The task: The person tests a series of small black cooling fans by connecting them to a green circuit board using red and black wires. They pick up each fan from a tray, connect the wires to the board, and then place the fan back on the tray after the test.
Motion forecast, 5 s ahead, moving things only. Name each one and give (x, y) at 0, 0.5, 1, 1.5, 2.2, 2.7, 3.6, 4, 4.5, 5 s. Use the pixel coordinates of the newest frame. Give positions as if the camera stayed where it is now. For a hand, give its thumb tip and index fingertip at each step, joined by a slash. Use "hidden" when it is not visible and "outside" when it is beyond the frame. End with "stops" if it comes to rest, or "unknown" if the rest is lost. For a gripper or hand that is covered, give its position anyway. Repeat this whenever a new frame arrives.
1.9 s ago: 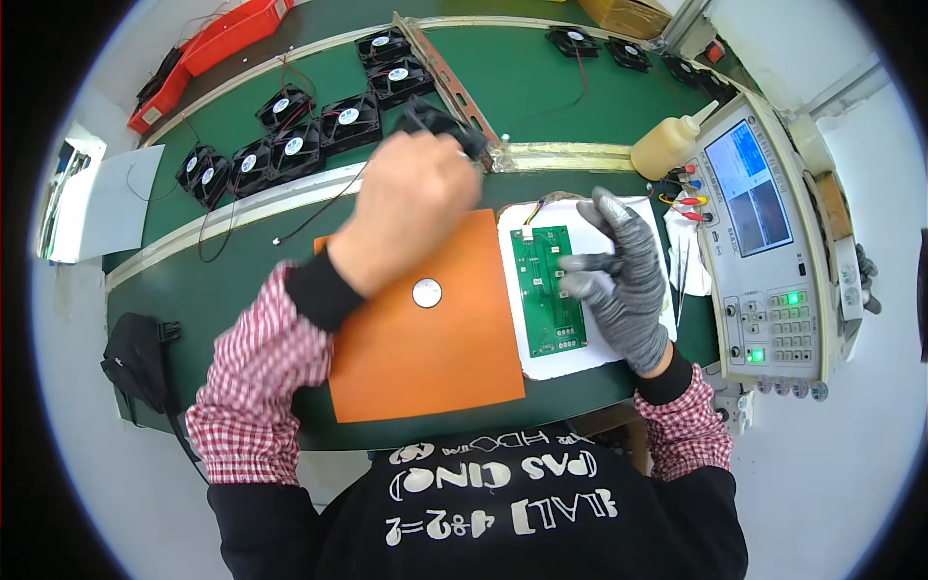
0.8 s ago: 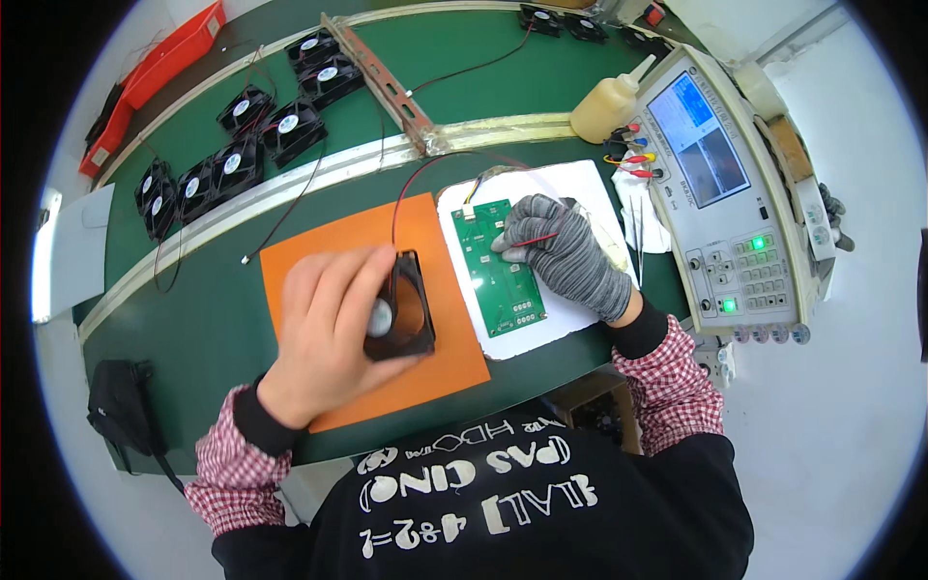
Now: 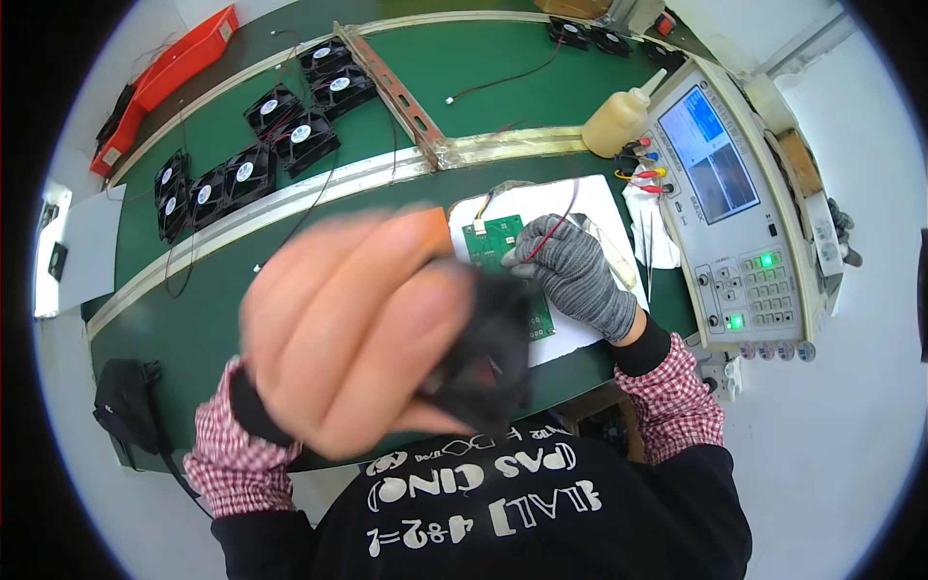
black cooling fan: (471, 348) (627, 49) stops
black cooling fan: (303, 138) (316, 144) (283, 232) (392, 329) (319, 523) (463, 70) (507, 35) stops
black cooling fan: (248, 173) (248, 173) (248, 173) (248, 173) (248, 173) (248, 173) (282, 231) (392, 323) (395, 331) (319, 430)
left hand: (478, 387)/(415, 239) (332, 177)/(320, 110) (293, 270)/(312, 226) (375, 339)/(378, 260) (299, 483)/(353, 421) (427, 146)/(378, 62) (289, 301)/(282, 293) (412, 370)/(397, 266) (414, 367)/(393, 284) (409, 467)/(354, 367)
right hand: (515, 276)/(512, 261) (535, 252)/(545, 213) (541, 266)/(533, 248) (517, 275)/(528, 260) (514, 276)/(523, 261) (527, 260)/(533, 248) (534, 263)/(527, 248) (517, 271)/(521, 259) stops

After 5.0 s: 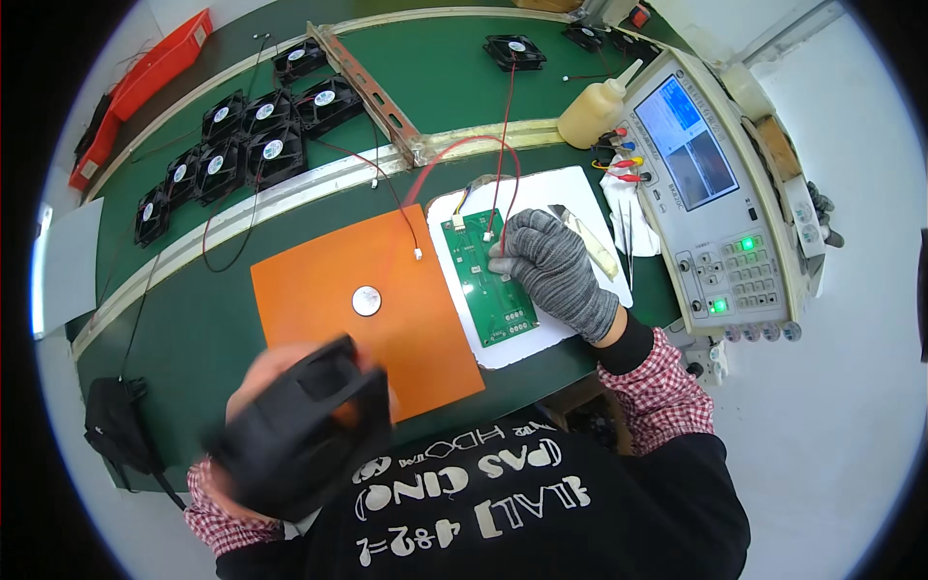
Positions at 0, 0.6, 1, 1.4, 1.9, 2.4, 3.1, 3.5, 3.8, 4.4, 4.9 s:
black cooling fan: (304, 432) (442, 71) (549, 63) stops
black cooling fan: (328, 103) (328, 103) (328, 103) (334, 103) (343, 171) (379, 318) (386, 485) (356, 427) (550, 35) stops
black cooling fan: (274, 152) (274, 152) (274, 152) (274, 152) (274, 152) (274, 152) (274, 152) (274, 152) (355, 129) (103, 173) (369, 308)
left hand: (399, 467)/(337, 369) (473, 130)/(451, 81) (487, 141)/(474, 139) (334, 131)/(322, 79) (393, 450)/(461, 450) (350, 321)/(399, 292) (404, 486)/(355, 423) (394, 418)/(280, 320) (366, 143)/(351, 112) (138, 162)/(139, 163) (386, 340)/(368, 265)
right hand: (495, 268)/(499, 254) (491, 255)/(498, 240) (499, 243)/(503, 230) (503, 242)/(504, 229) (485, 369)/(449, 347) (503, 256)/(501, 242) (498, 262)/(491, 252) (503, 261)/(496, 253) (511, 246)/(511, 232) (511, 434)/(494, 424) (502, 259)/(491, 248)

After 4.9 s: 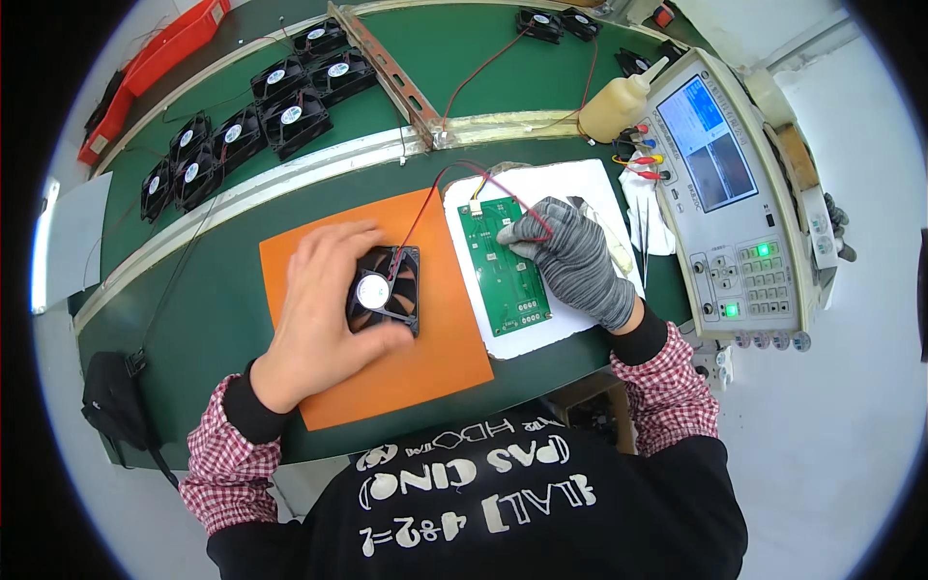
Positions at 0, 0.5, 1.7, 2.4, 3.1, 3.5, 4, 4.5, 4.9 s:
black cooling fan: (380, 291) (400, 527) (548, 8) stops
black cooling fan: (293, 119) (293, 119) (301, 112) (358, 275) (362, 522) (292, 488) (496, 44) (508, 10) (508, 10)
black cooling fan: (341, 74) (341, 74) (341, 74) (341, 74) (341, 74) (341, 74) (327, 144) (321, 209) (320, 255)
left hand: (395, 325)/(381, 247) (396, 552)/(370, 523) (321, 144)/(294, 83) (378, 316)/(345, 206) (344, 476)/(282, 498) (182, 446)/(386, 489) (416, 86)/(395, 7) (442, 344)/(490, 315) (335, 280)/(292, 190)
right hand: (518, 249)/(508, 237) (510, 255)/(506, 243) (527, 243)/(531, 213) (517, 255)/(513, 236) (506, 260)/(508, 246) (506, 263)/(510, 248) (519, 251)/(523, 234) (502, 303)/(480, 261) (525, 249)/(518, 235)

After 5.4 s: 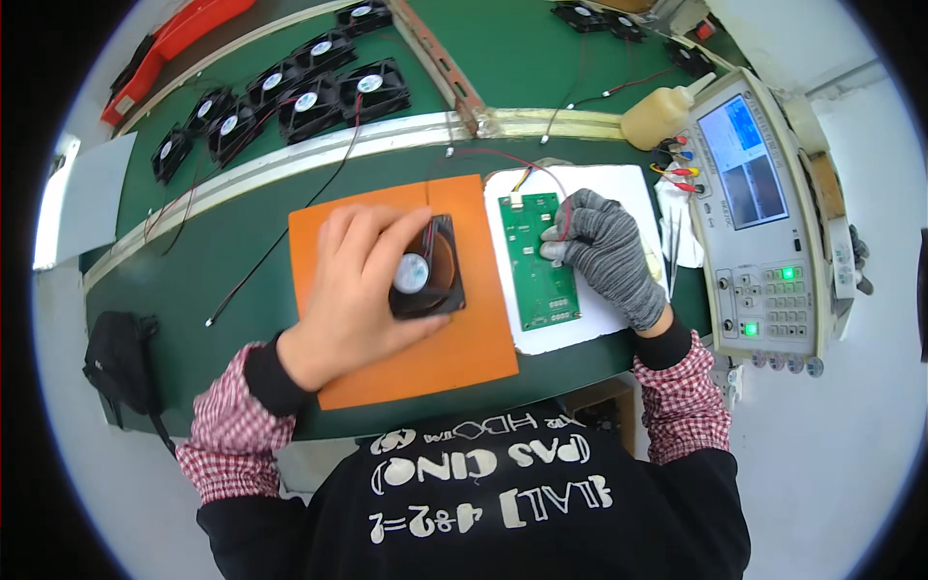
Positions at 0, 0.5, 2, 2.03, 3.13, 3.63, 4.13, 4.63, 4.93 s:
black cooling fan: (419, 270) (403, 468) (651, 25) stops
black cooling fan: (371, 88) (371, 88) (431, 273) (433, 273) (466, 400) (576, 23) stops
black cooling fan: (307, 106) (307, 106) (307, 106) (307, 106) (307, 106) (401, 78) (406, 156) (421, 280) (419, 283)
left hand: (432, 322)/(428, 223) (344, 482)/(361, 396) (436, 297)/(420, 217) (442, 314)/(431, 219) (455, 419)/(379, 362) (416, 107)/(405, 43) (287, 242)/(329, 206) (407, 309)/(402, 221) (427, 330)/(430, 227)
right hand: (545, 254)/(550, 239) (544, 257)/(551, 239) (557, 245)/(547, 228) (560, 245)/(545, 231) (550, 255)/(553, 245) (566, 244)/(581, 214) (568, 264)/(559, 243) (546, 257)/(547, 242) (547, 254)/(548, 241)

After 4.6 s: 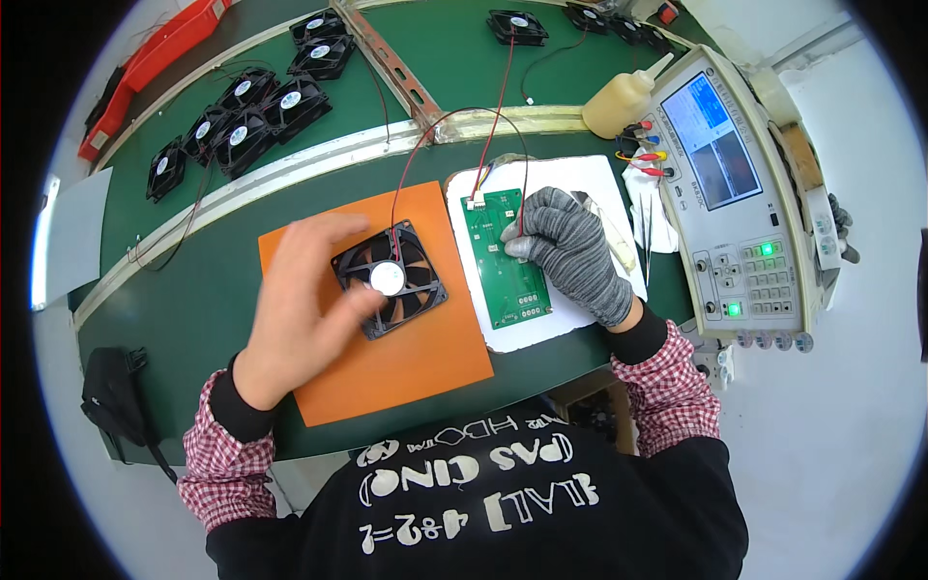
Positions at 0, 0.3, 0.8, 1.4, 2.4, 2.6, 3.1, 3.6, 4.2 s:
black cooling fan: (389, 278) (388, 282) (386, 289) (379, 311) (488, 49) (510, 1) stops
black cooling fan: (293, 104) (293, 104) (293, 104) (293, 104) (333, 93) (338, 91) (347, 253) (392, 317) (422, 351)
left hand: (376, 307)/(366, 223) (401, 328)/(394, 228) (402, 337)/(393, 236) (401, 349)/(382, 257) (428, 132)/(417, 52) (346, 120)/(341, 105) (305, 328)/(307, 320) (374, 332)/(366, 274) (407, 395)/(404, 323)
right hand: (514, 251)/(514, 236) (516, 248)/(515, 235) (532, 192)/(520, 179) (533, 231)/(517, 213) (524, 250)/(527, 235) (527, 244)/(535, 214) (552, 260)/(532, 242) (517, 254)/(517, 236) (512, 255)/(513, 239)

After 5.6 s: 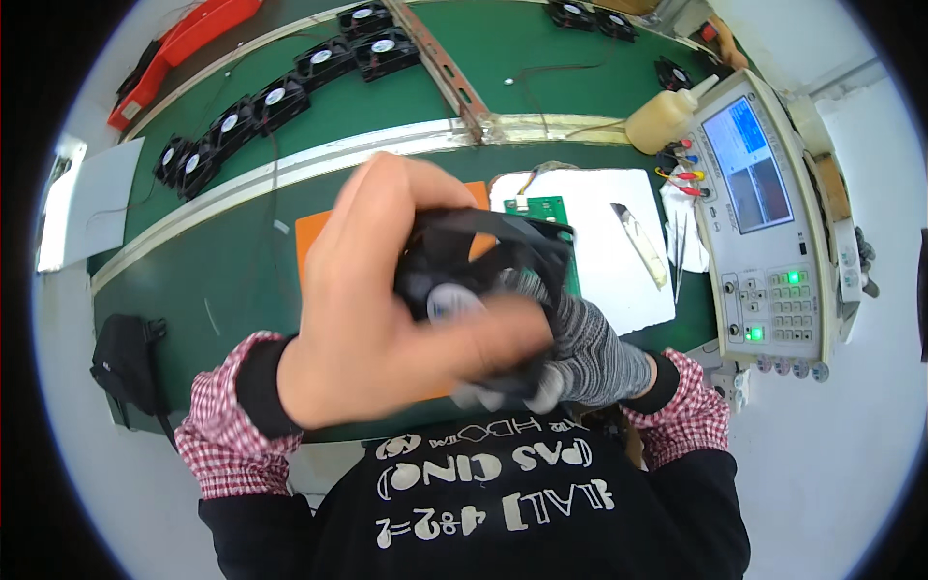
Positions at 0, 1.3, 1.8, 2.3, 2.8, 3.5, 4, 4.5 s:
black cooling fan: (471, 297) (433, 331) (444, 329) (446, 328) (444, 318) (448, 328) (440, 326) hidden
round white label sticker: (454, 304) (433, 330) (444, 329) (439, 351) (478, 360) (460, 381) (466, 343) (448, 327)
cream utility knife: (639, 245) hidden hidden (479, 330) (504, 352) (498, 366) (512, 342) hidden
left hand: (503, 282)/(457, 193) (438, 378)/(420, 284) (445, 374)/(423, 281) (447, 372)/(427, 283) (464, 376)/(461, 364) (437, 330)/(432, 292) (439, 345)/(429, 263) unknown
right hand: (536, 393)/(470, 270) (588, 278)/(579, 263) (489, 327)/(491, 300) (465, 347)/(488, 325) (480, 376)/(508, 344) (476, 392)/(496, 362) (497, 350)/(498, 325) (480, 336)/(482, 309)

